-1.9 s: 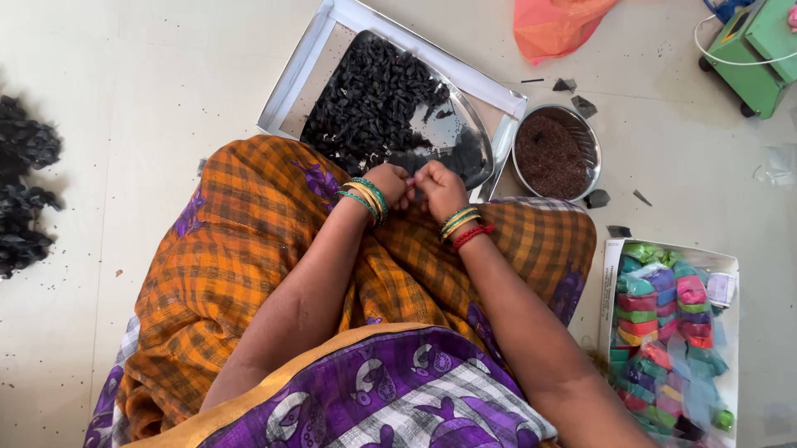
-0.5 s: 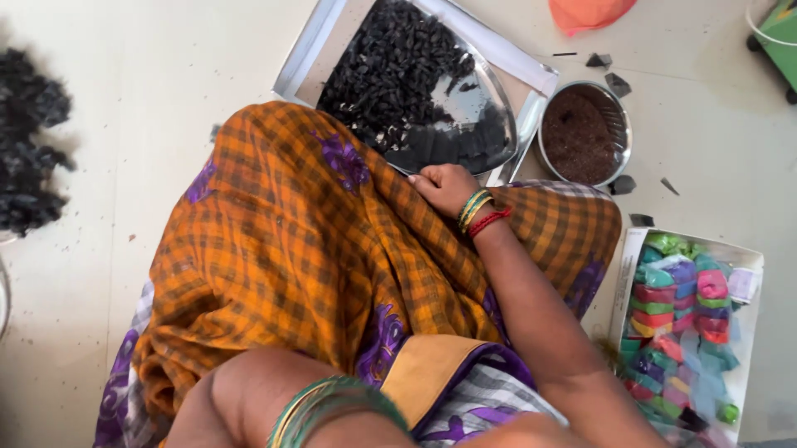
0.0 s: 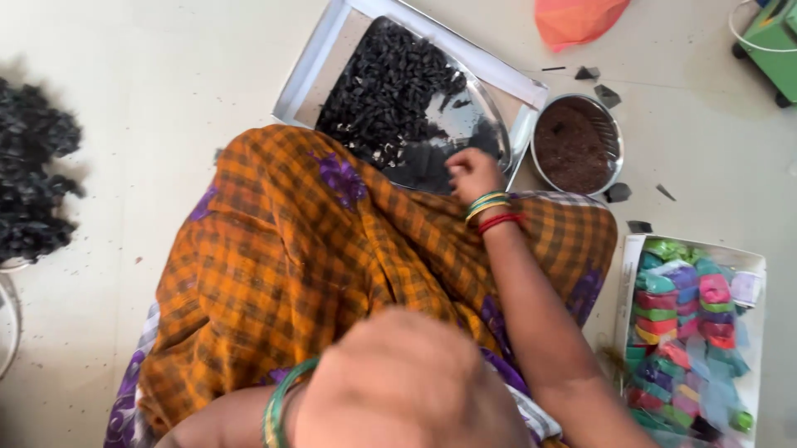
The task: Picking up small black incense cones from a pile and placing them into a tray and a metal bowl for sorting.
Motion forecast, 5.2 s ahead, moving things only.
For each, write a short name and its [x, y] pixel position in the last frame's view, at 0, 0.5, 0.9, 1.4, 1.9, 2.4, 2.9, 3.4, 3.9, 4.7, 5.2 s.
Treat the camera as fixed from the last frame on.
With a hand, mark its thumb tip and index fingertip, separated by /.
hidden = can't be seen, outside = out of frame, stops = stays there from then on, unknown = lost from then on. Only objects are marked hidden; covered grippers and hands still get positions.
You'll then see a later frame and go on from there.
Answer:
left hand: outside [408, 138]/[408, 137] [434, 173]/[416, 136] [428, 148]/[425, 141] [404, 145]/[403, 141] [427, 156]/[421, 153] [437, 157]/[412, 158] [422, 148]/[420, 145] [420, 155]/[421, 150] [424, 163]/[426, 157] [425, 162]/[430, 155]
right hand: [452, 166]/[449, 165] [444, 163]/[454, 157] [457, 148]/[461, 143] [454, 147]/[453, 143] [447, 153]/[442, 144] [443, 152]/[444, 150] [443, 153]/[444, 144] [444, 158]/[447, 154] [546, 160]/[560, 154] [459, 154]/[459, 152] [447, 166]/[441, 157]

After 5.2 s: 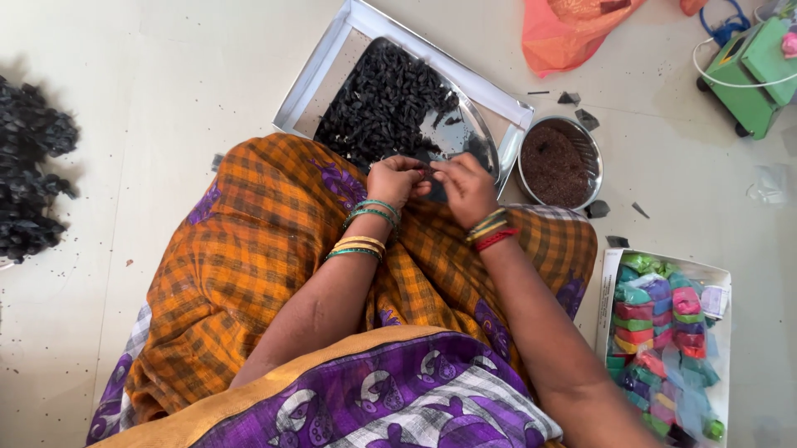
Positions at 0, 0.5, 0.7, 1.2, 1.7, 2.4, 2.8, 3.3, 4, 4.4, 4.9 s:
left hand: [420, 171]/[424, 165] [424, 168]/[427, 161] [425, 169]/[428, 164] [425, 169]/[427, 165] [423, 170]/[428, 166] [424, 175]/[428, 166] [424, 173]/[427, 167] [422, 175]/[403, 153] [435, 178]/[444, 169] [428, 169]/[433, 167] [417, 155]/[423, 161]
right hand: [441, 174]/[436, 166] [441, 185]/[442, 149] [442, 179]/[440, 157] [443, 172]/[448, 149] [445, 173]/[444, 166] [436, 175]/[436, 168] [430, 179]/[433, 165] [424, 186]/[423, 172] [443, 171]/[443, 167] [436, 167]/[441, 163] [425, 181]/[424, 173]

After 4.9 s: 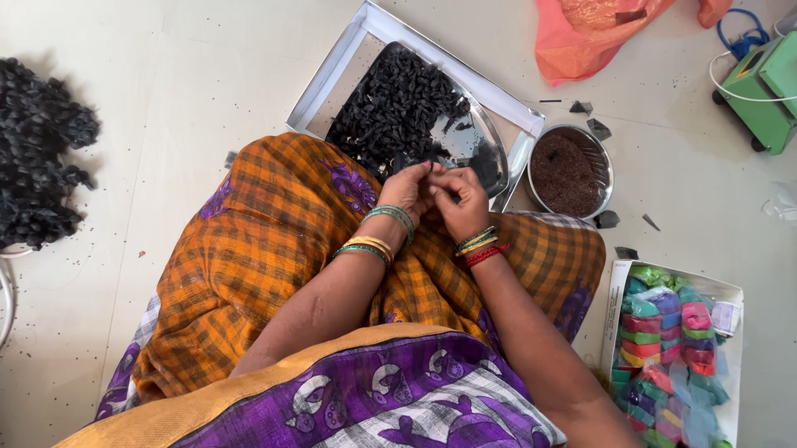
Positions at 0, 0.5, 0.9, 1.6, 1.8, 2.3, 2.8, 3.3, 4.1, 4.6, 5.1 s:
left hand: [427, 162]/[434, 168] [440, 183]/[432, 196] [434, 163]/[433, 182] [442, 180]/[439, 190] [438, 176]/[436, 187] [442, 181]/[440, 194] [444, 183]/[443, 194] [435, 180]/[433, 191] [436, 196]/[432, 202] [410, 132]/[372, 114] [413, 157]/[413, 158]
right hand: [435, 188]/[434, 180] [445, 189]/[439, 179] [446, 179]/[445, 178] [447, 182]/[443, 181] [445, 180]/[441, 171] [446, 182]/[444, 183] [450, 170]/[448, 184] [452, 174]/[443, 177] [446, 178]/[443, 204] [435, 163]/[456, 148] [441, 169]/[450, 158]

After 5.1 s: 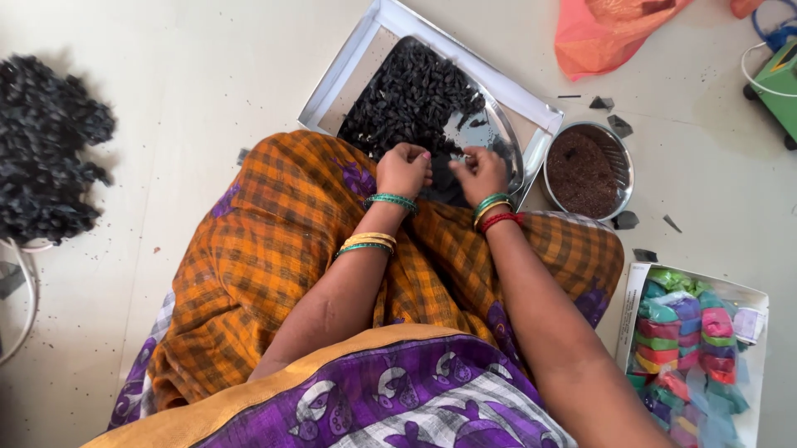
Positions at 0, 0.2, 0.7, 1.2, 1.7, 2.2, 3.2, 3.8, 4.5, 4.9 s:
black fabric square: hidden hidden [454, 157] [453, 166] [453, 160] [448, 166] [452, 181] [454, 182] [452, 173] [458, 171]
left hand: [427, 152]/[427, 153] [432, 160]/[432, 160] [430, 163]/[421, 149] [448, 189]/[441, 171] [446, 142]/[439, 142] [436, 161]/[438, 157] [446, 171]/[450, 171] [444, 184]/[448, 183] [436, 171]/[442, 164] [444, 168]/[449, 157]
right hand: [456, 164]/[465, 152] [447, 175]/[460, 163] [473, 162]/[476, 158] [470, 158]/[472, 152] [474, 160]/[477, 154] [557, 190]/[589, 182] [454, 173]/[456, 168] [461, 173]/[459, 167] [469, 171]/[462, 164] [472, 173]/[465, 164]

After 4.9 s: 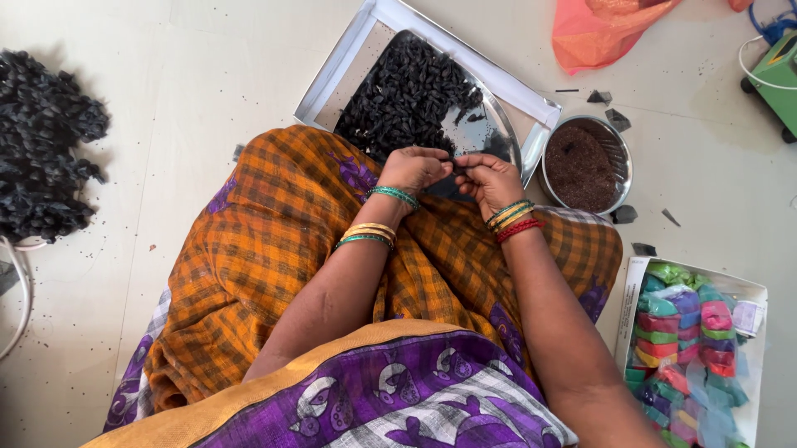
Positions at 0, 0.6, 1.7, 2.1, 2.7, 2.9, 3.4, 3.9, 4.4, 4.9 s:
left hand: [440, 165]/[445, 154] [444, 161]/[437, 157] [448, 174]/[435, 151] [448, 169]/[433, 156] [453, 165]/[463, 162] [451, 166]/[458, 167] [457, 161]/[467, 164] [446, 165]/[452, 175] [450, 171]/[446, 186] [455, 173]/[455, 188]
right hand: [469, 170]/[461, 160] [456, 174]/[454, 160] [457, 176]/[453, 164] [454, 176]/[453, 171] [462, 165]/[460, 158] [460, 167]/[459, 163] [465, 167]/[475, 156] [466, 173]/[468, 156] [456, 174]/[453, 174] [459, 179]/[456, 175]

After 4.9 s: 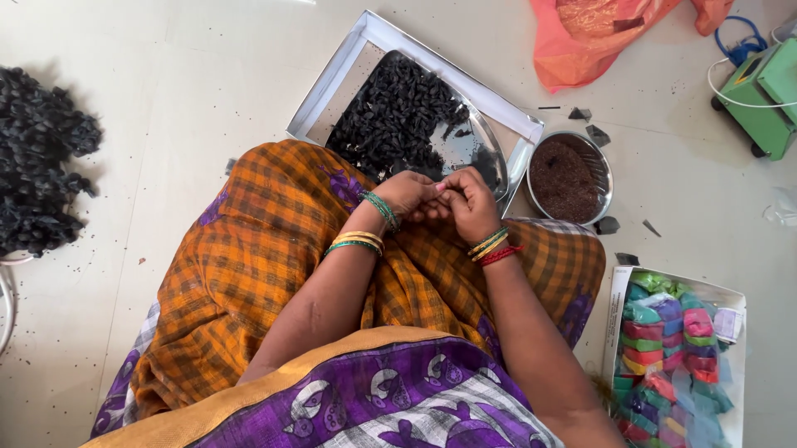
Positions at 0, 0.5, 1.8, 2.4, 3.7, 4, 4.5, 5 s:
left hand: [444, 185]/[444, 199] [434, 179]/[437, 185] [437, 189]/[429, 192] [440, 192]/[437, 203] [414, 204]/[415, 203] [412, 182]/[414, 180] [424, 171]/[425, 169] [420, 173]/[422, 169]
right hand: [448, 190]/[445, 187] [442, 193]/[438, 174] [447, 178]/[441, 192] [445, 180]/[440, 192] [432, 202]/[447, 187] [451, 190]/[453, 182] [467, 181]/[467, 177] [530, 194]/[563, 190]

